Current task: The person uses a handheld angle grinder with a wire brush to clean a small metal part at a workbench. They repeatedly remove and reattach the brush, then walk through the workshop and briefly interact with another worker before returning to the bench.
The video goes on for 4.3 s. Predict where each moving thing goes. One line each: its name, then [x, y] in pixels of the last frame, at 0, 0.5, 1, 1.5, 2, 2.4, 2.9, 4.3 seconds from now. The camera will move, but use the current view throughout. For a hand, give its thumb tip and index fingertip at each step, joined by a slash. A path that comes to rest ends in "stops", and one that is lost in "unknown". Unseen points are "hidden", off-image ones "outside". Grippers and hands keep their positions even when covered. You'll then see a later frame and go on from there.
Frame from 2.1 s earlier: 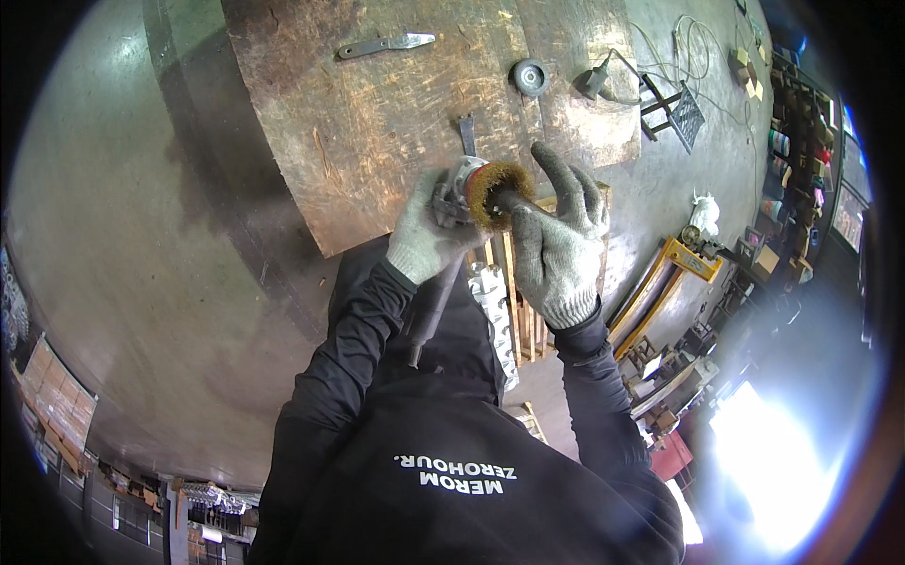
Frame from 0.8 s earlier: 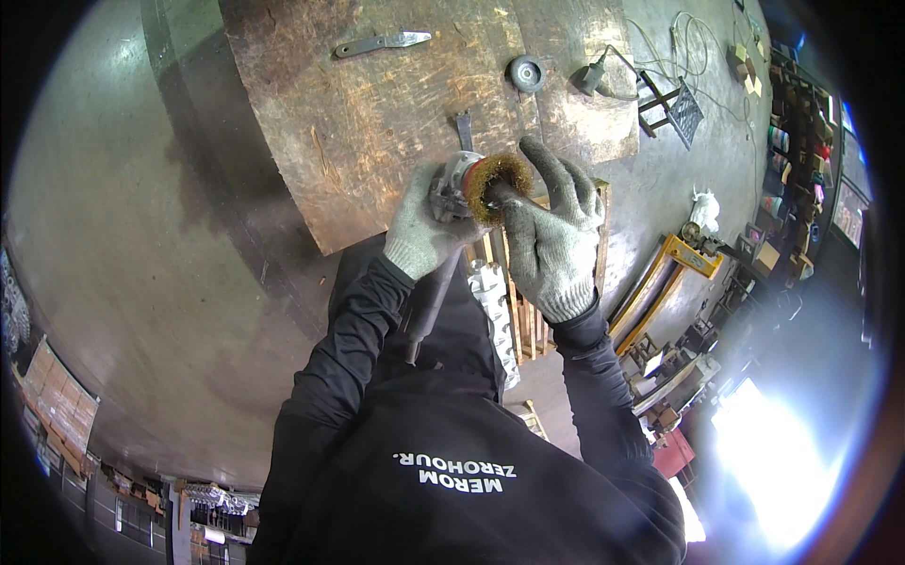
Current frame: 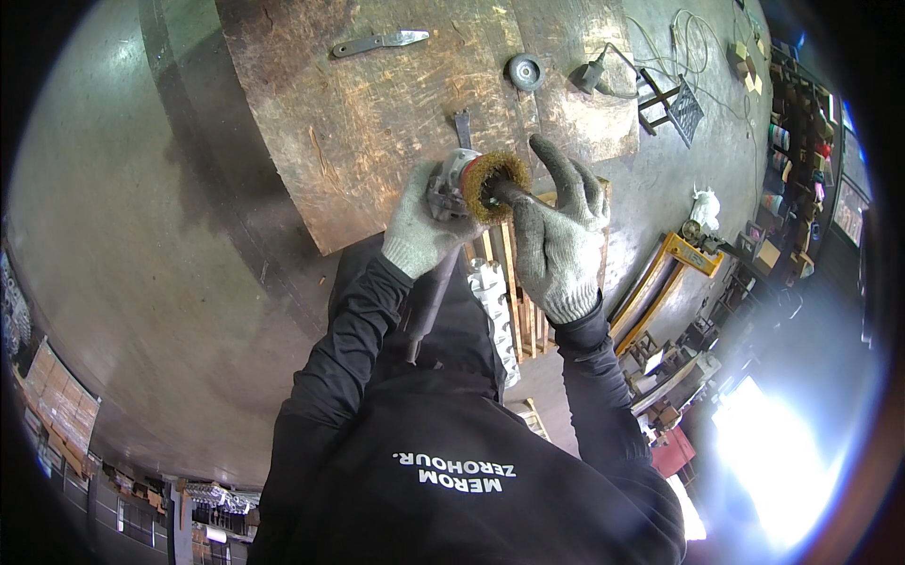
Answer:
left hand: [433, 160]/[463, 162] [428, 160]/[466, 163] [431, 158]/[468, 159] [429, 159]/[464, 160] [433, 167]/[459, 166] [441, 168]/[466, 168] [441, 169]/[465, 170] [452, 181]/[470, 169]

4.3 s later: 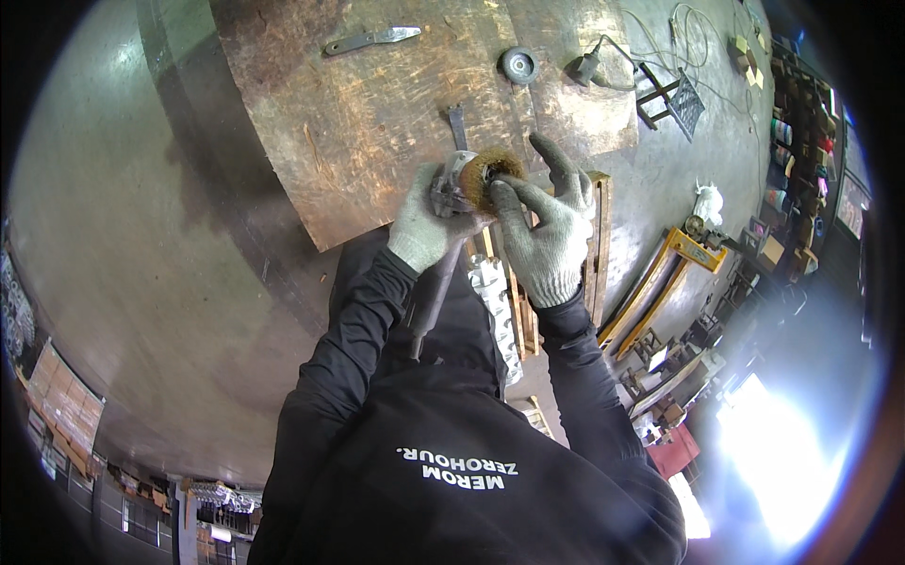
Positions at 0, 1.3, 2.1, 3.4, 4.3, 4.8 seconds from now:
angle grinder: [447, 229] [457, 232] [459, 232] [474, 229] [502, 227] [500, 217]
red wire cup brush: [491, 179] [510, 199] [503, 193] [549, 213] [561, 255] [562, 242]
left hand: [442, 174]/[461, 162] [472, 200]/[472, 182] [494, 226]/[476, 177] [510, 239]/[485, 179] [507, 273]/[483, 200] [507, 265]/[478, 193]
right hand: [506, 196]/[507, 183] [528, 215]/[528, 194] [537, 216]/[530, 193] [556, 230]/[554, 203] [572, 248]/[576, 221] [559, 272]/[606, 223]

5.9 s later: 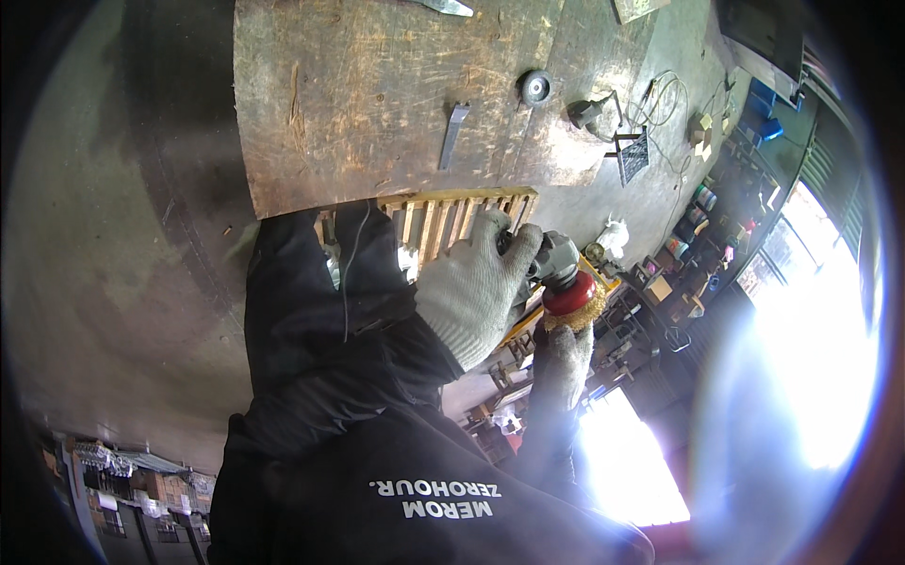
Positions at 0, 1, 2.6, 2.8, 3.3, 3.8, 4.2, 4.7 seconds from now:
angle grinder: [544, 261] [524, 243] [503, 252] [510, 259] [524, 260] [531, 263] [485, 242] [460, 236]
red wire cup brush: [573, 301] [571, 279] [564, 288] [566, 289] [577, 298] [582, 302] [550, 253] [522, 222]
left hand: [504, 292]/[524, 233] [509, 285]/[506, 218] [510, 298]/[494, 219] [513, 300]/[501, 225] [524, 306]/[514, 232] [529, 307]/[521, 235] [514, 274]/[494, 206] [466, 180]/[487, 190]
right hand: [551, 326]/[568, 283] [528, 315]/[579, 264] [526, 315]/[587, 272] [521, 319]/[587, 272] [523, 338]/[605, 274] [584, 357]/[622, 274] [579, 303]/[584, 296] [603, 301]/[612, 281]

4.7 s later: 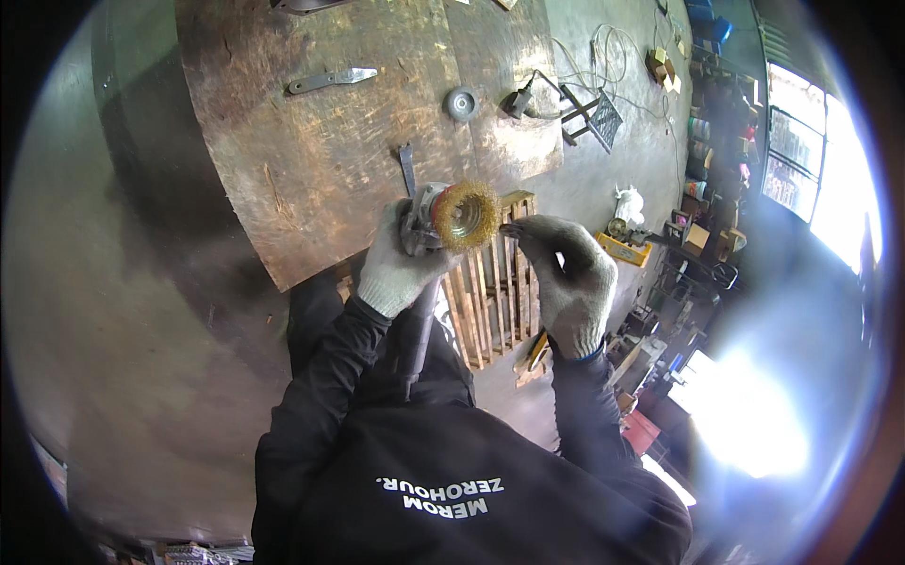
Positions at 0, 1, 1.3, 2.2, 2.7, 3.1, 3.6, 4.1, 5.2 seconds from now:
angle grinder: [420, 247] [425, 260] [427, 265] [429, 265] [429, 261] [429, 261] [430, 263] [429, 263] [380, 280]
red wire cup brush: [465, 216] [469, 230] [476, 234] [478, 234] [479, 233] [479, 232] [480, 234] [481, 235] [378, 207]
small metal lock nut: [506, 229] [470, 234] hidden hidden hidden hidden hidden hidden [378, 205]
left hand: [407, 203]/[426, 204] [452, 249]/[426, 211] [455, 249]/[441, 221] [459, 257]/[437, 218] [465, 271]/[444, 214] [464, 267]/[443, 214] [465, 267]/[445, 213] [468, 268]/[442, 220] [390, 237]/[369, 214]
right hand: [528, 245]/[527, 225] [504, 266]/[502, 243] [489, 270]/[484, 251] [497, 260]/[494, 243] [496, 254]/[491, 234] [499, 255]/[497, 236] [497, 255]/[496, 239] [501, 251]/[498, 239] [501, 186]/[506, 174]

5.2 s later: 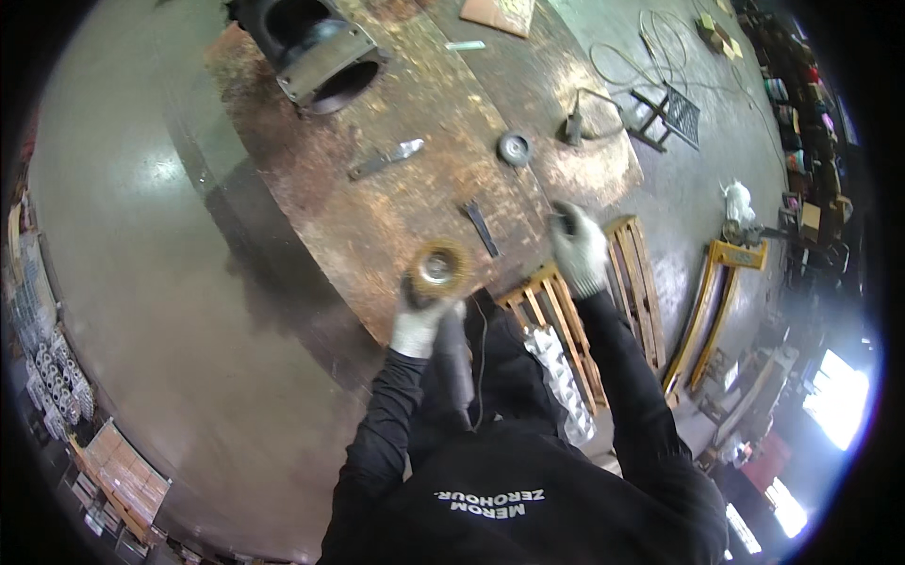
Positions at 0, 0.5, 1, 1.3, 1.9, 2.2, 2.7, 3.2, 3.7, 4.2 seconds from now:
angle grinder: [448, 332] [438, 335] [431, 343] [438, 352] [446, 362] [457, 340] [472, 316] [447, 325] [468, 329] [437, 321]
red wire cup brush: [438, 267] [422, 269] [447, 266] [483, 279] [509, 287] [496, 254] [512, 232] [514, 248] stops
flat dark pin spanner: [481, 227] [475, 226] [531, 236] [530, 296] [555, 289] [530, 280] [554, 283] [569, 280] [546, 278] [589, 279]
small metal lock nut: [438, 266] [419, 270] [446, 265] [481, 281] [492, 262] [498, 251] [516, 228] [515, 231] [513, 234] [513, 248]
left hand: [450, 294]/[435, 273] [440, 294]/[412, 273] [455, 299]/[420, 264] [476, 313]/[450, 268] [496, 320]/[472, 270] [492, 287]/[453, 243] [505, 256]/[469, 217] [498, 286]/[466, 222] [510, 277]/[476, 219] [498, 282]/[474, 219]
right hand: [552, 225]/[555, 211] [486, 232]/[489, 229] [539, 253]/[543, 241] [553, 290]/[546, 270] [569, 284]/[569, 272] [538, 291]/[532, 296] [549, 291]/[536, 311] [575, 285]/[573, 285] [548, 288]/[533, 307] [598, 285]/[602, 282]

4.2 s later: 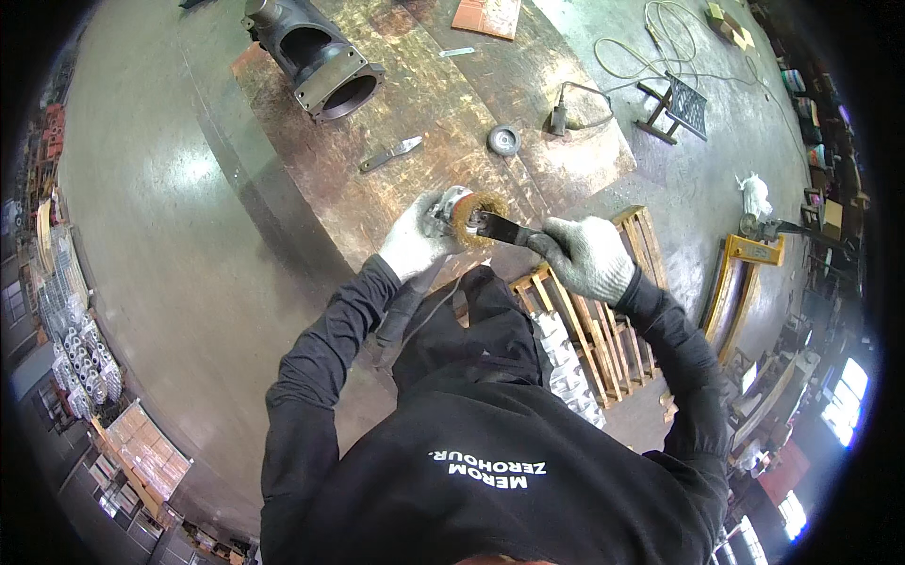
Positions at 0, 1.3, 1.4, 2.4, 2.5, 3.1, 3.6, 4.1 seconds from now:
angle grinder: [414, 280] [414, 333] [418, 328] [443, 293] [437, 295] [435, 310] [430, 334] [435, 325]
red wire cup brush: [479, 219] [487, 284] [486, 274] [473, 217] [480, 223] [503, 247] [500, 278] [496, 268]
flat dark pin spanner: [520, 236] [518, 295] [512, 290] [536, 256] [530, 254] [539, 260] [529, 290] [517, 286]
left hand: [463, 248]/[447, 198] [471, 303]/[460, 262] [472, 300]/[457, 256] [470, 250]/[440, 209] [475, 257]/[448, 206] [485, 279]/[466, 222] [485, 305]/[469, 251] [487, 289]/[467, 245]
right hand: [537, 244]/[546, 244] [524, 298]/[527, 304] [520, 296]/[521, 305] [540, 268]/[528, 293] [538, 265]/[534, 285] [555, 267]/[561, 267] [539, 293]/[539, 298] [527, 292]/[520, 303]

